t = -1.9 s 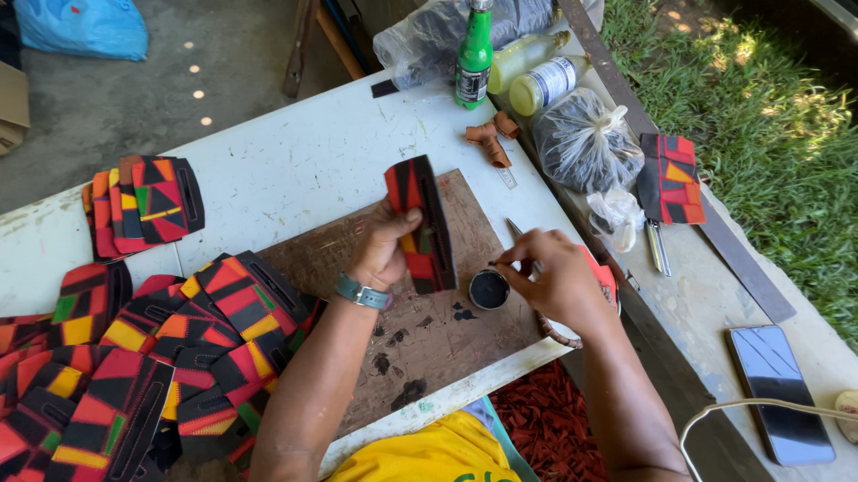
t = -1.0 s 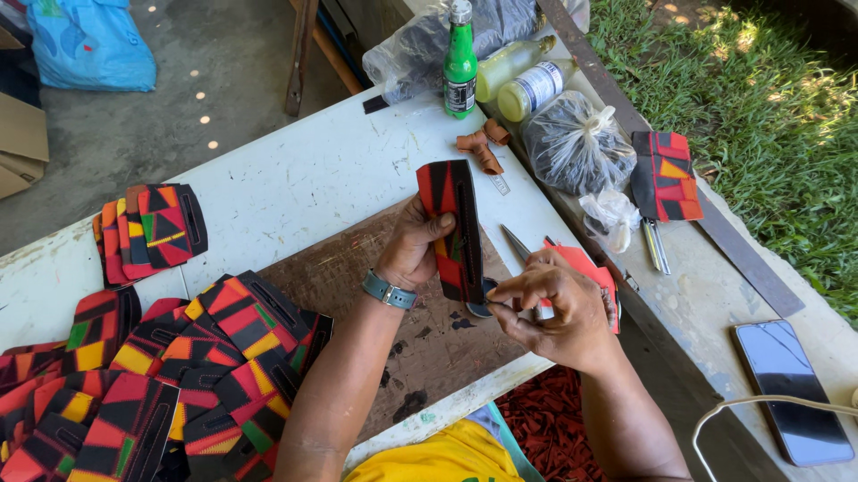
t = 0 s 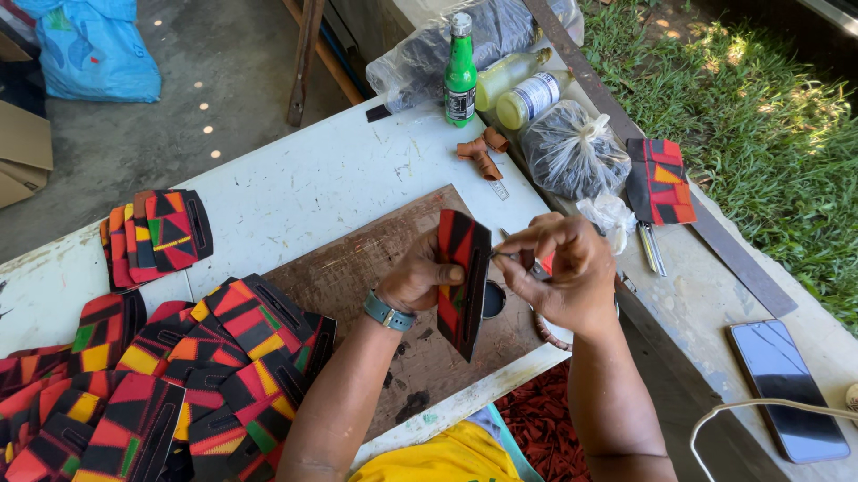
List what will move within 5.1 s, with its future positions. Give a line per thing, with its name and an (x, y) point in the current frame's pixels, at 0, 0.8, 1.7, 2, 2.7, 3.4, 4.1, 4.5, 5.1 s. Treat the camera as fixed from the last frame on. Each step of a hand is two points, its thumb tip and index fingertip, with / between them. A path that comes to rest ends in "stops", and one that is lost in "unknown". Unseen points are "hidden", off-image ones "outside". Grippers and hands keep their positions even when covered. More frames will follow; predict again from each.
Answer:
red and black patterned pouch panel: (463, 281) (456, 261) (163, 223) (164, 233) (182, 227) stops
red and black patterned pouch panel: (259, 319) (259, 319) (259, 319) (259, 319) (267, 319) (287, 309) (435, 216) (468, 212) (473, 239)
small black paint applicator: (493, 254) (482, 262) (489, 294) (483, 292) hidden hidden (506, 270) (507, 278) (505, 244)
left hand: (459, 274)/(473, 249) (453, 251)/(463, 227) (175, 215)/(162, 208) (178, 231)/(131, 213) (252, 308)/(218, 285) (267, 301)/(240, 283) (440, 216)/(444, 171) (470, 213)/(476, 176) (476, 239)/(486, 204)
right hand: (501, 257)/(545, 252) (489, 270)/(531, 260) (500, 297)/(516, 280) (493, 297)/(508, 279) (482, 293)/(483, 284) (505, 299)/(512, 282) (519, 277)/(558, 255) (518, 284)/(559, 267) (515, 252)/(557, 239)

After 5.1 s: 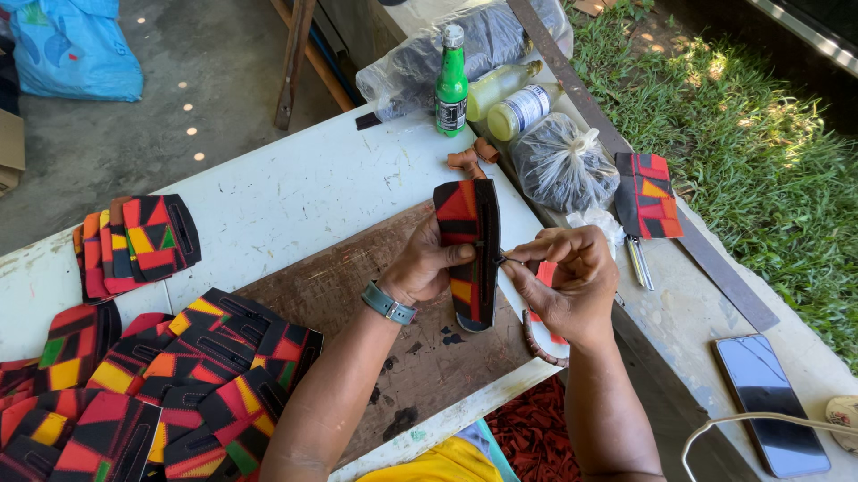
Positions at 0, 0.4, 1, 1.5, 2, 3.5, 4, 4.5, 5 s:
red and black patterned pouch panel: (468, 252) (468, 272) (465, 285) (465, 279) (457, 245) (457, 290) (448, 301) (437, 252) (399, 279)
small black paint applicator: (501, 258) (502, 237) (509, 218) (503, 227) (491, 239) (493, 224) (480, 244) (460, 283) (487, 332)
left hand: (471, 251)/(481, 215) (467, 272)/(482, 238) (460, 287)/(478, 255) (464, 282)/(477, 249) (462, 246)/(468, 212) (456, 294)/(471, 255) (447, 302)/(462, 269) (441, 251)/(445, 218) (390, 278)/(414, 241)
right hand: (511, 267)/(555, 255) (513, 246)/(558, 233) (519, 227)/(565, 213) (512, 230)/(554, 207) (498, 243)/(538, 220) (505, 232)/(547, 217) (493, 246)/(535, 228) (469, 288)/(504, 272) (496, 338)/(521, 324)

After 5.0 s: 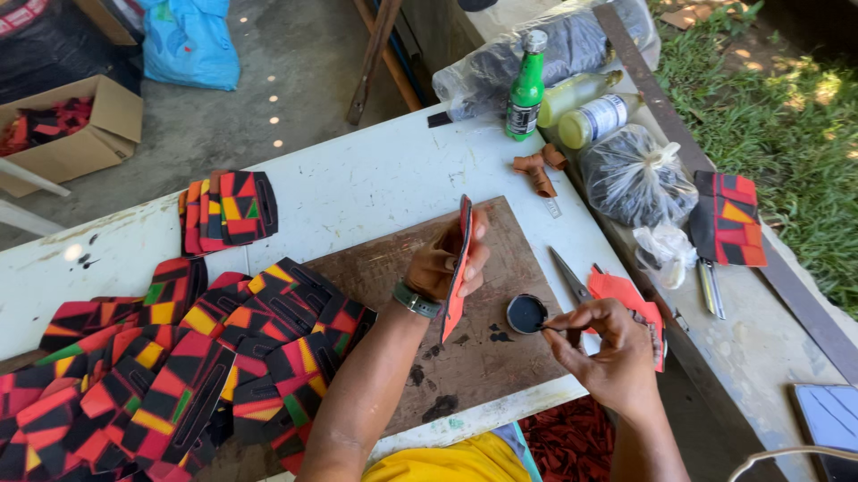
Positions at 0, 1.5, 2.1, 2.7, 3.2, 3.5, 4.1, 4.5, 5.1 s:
red and black patterned pouch panel: (248, 206) (248, 206) (248, 206) (248, 206) (248, 206) (240, 194) (212, 182) (244, 192) (251, 198)
red and black patterned pouch panel: (457, 268) (421, 228) (411, 230) (393, 257) (388, 190) stops
small black paint applicator: (542, 328) hidden hidden (476, 403) (472, 382) (476, 380) (472, 386) (475, 388) (456, 380)
left hand: (453, 263)/(479, 231) (410, 220)/(393, 210) (398, 223)/(387, 215) (382, 226)/(416, 227) (297, 188)/(293, 176) (272, 230)/(266, 206) (192, 187)/(199, 189) (255, 212)/(254, 211) (406, 220)/(395, 185)
right hand: (550, 335)/(578, 324) (509, 423)/(484, 322) (589, 423)/(540, 364) (487, 411)/(473, 330) (480, 390)/(473, 317) (484, 387)/(479, 318) (481, 394)/(474, 324) (484, 395)/(477, 324) (464, 384)/(452, 308)

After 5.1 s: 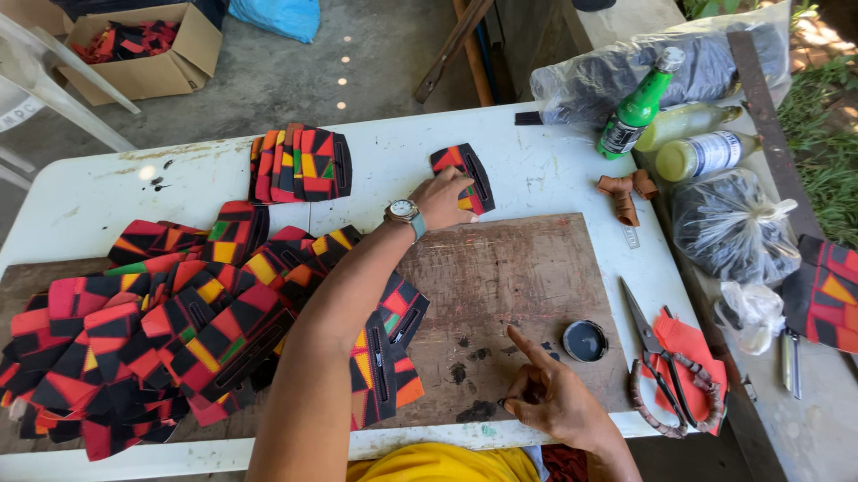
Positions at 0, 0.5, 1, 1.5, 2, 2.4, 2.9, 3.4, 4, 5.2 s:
red and black patterned pouch panel: (463, 179) (462, 120) (468, 151) (495, 271) (494, 235) (333, 158) (327, 167) (333, 171) stops
red and black patterned pouch panel: hidden hidden hidden hidden hidden hidden hidden (294, 259) (293, 252) (591, 267)
small black paint applicator: (503, 402) (517, 400) (509, 404) (500, 402) (507, 396) (504, 378) (506, 381) (606, 341) hidden (630, 345)
left hand: (473, 219)/(469, 180) (407, 109)/(417, 115) (412, 135)/(421, 148) (479, 265)/(454, 242) (468, 242)/(457, 210) (334, 162)/(321, 139) (331, 172)/(309, 150) (345, 290)/(310, 263) (256, 255)/(239, 246) (588, 263)/(595, 227)
right hand: (510, 409)/(510, 325) (522, 411)/(529, 328) (517, 415)/(520, 332) (507, 411)/(510, 338) (515, 405)/(521, 334) (510, 387)/(519, 324) (513, 387)/(524, 324) (617, 348)/(656, 297) (591, 332)/(589, 285) (643, 359)/(713, 332)

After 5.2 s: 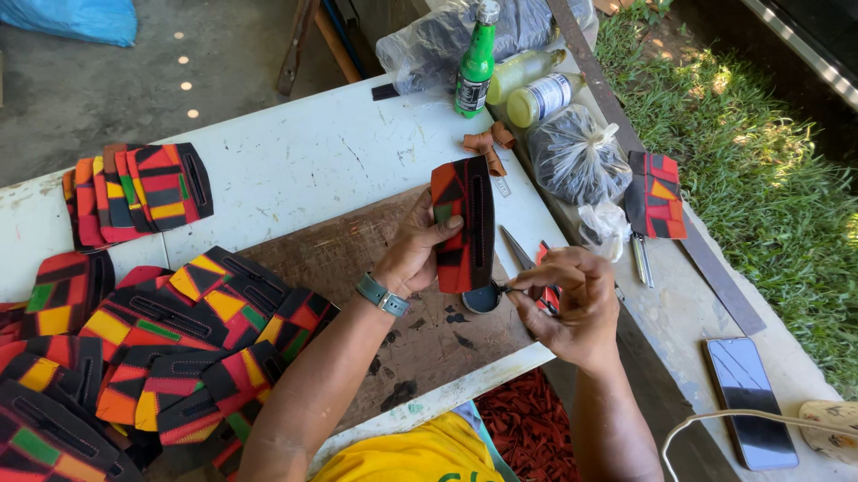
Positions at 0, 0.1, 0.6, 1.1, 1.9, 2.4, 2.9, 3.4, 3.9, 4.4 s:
red and black patterned pouch panel: (463, 225) (465, 225) (477, 238) (481, 273) (484, 215) (480, 214) (490, 227) (493, 268) (479, 267) (483, 235)
small black paint applicator: (503, 288) (502, 291) (506, 289) (521, 254) (517, 270) (516, 286) (523, 297) (536, 262) (546, 243) (513, 296)
left hand: (458, 222)/(459, 187) (461, 221)/(463, 186) (475, 232)/(476, 192) (478, 263)/(490, 216) (485, 210)/(487, 170) (481, 210)/(483, 168) (490, 221)/(490, 179) (491, 260)/(503, 207) (478, 257)/(491, 210) (483, 226)/(487, 184)
right hand: (517, 297)/(561, 257) (513, 304)/(555, 261) (512, 299)/(553, 268) (528, 267)/(578, 232) (523, 286)/(575, 254) (518, 297)/(551, 279) (526, 306)/(575, 296) (541, 271)/(596, 263) (558, 251)/(619, 243) (516, 301)/(566, 300)

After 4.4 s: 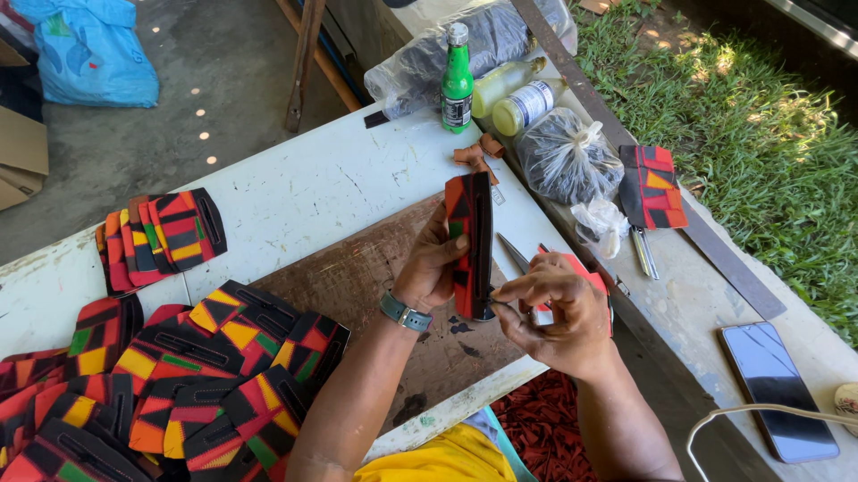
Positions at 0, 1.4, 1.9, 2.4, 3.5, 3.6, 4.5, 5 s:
red and black patterned pouch panel: (469, 245) (195, 212) (184, 221) (145, 238) stops
red and black patterned pouch panel: hidden (20, 478) (20, 478) (20, 478) (20, 478) (20, 478) (20, 409) outside
small black paint applicator: (489, 300) (496, 284) (470, 296) (446, 292) hidden hidden (390, 307) (466, 284)
bunch of patterned pouch panels: (233, 380) (233, 380) (233, 380) (233, 380) (190, 389) (185, 387) (158, 391) (158, 391)
left hand: (466, 236)/(467, 196) (201, 206)/(160, 180) (192, 212)/(141, 180) (67, 432)/outside (252, 450)/(156, 391) (247, 434)/(152, 383) (105, 385)/(13, 413) (61, 398)/outside
right hand: (496, 305)/(537, 299) (510, 290)/(538, 262) (480, 305)/(503, 273) (454, 294)/(473, 261) (304, 350)/(304, 324) (299, 340)/(301, 315) (400, 306)/(405, 272) (475, 284)/(475, 254)

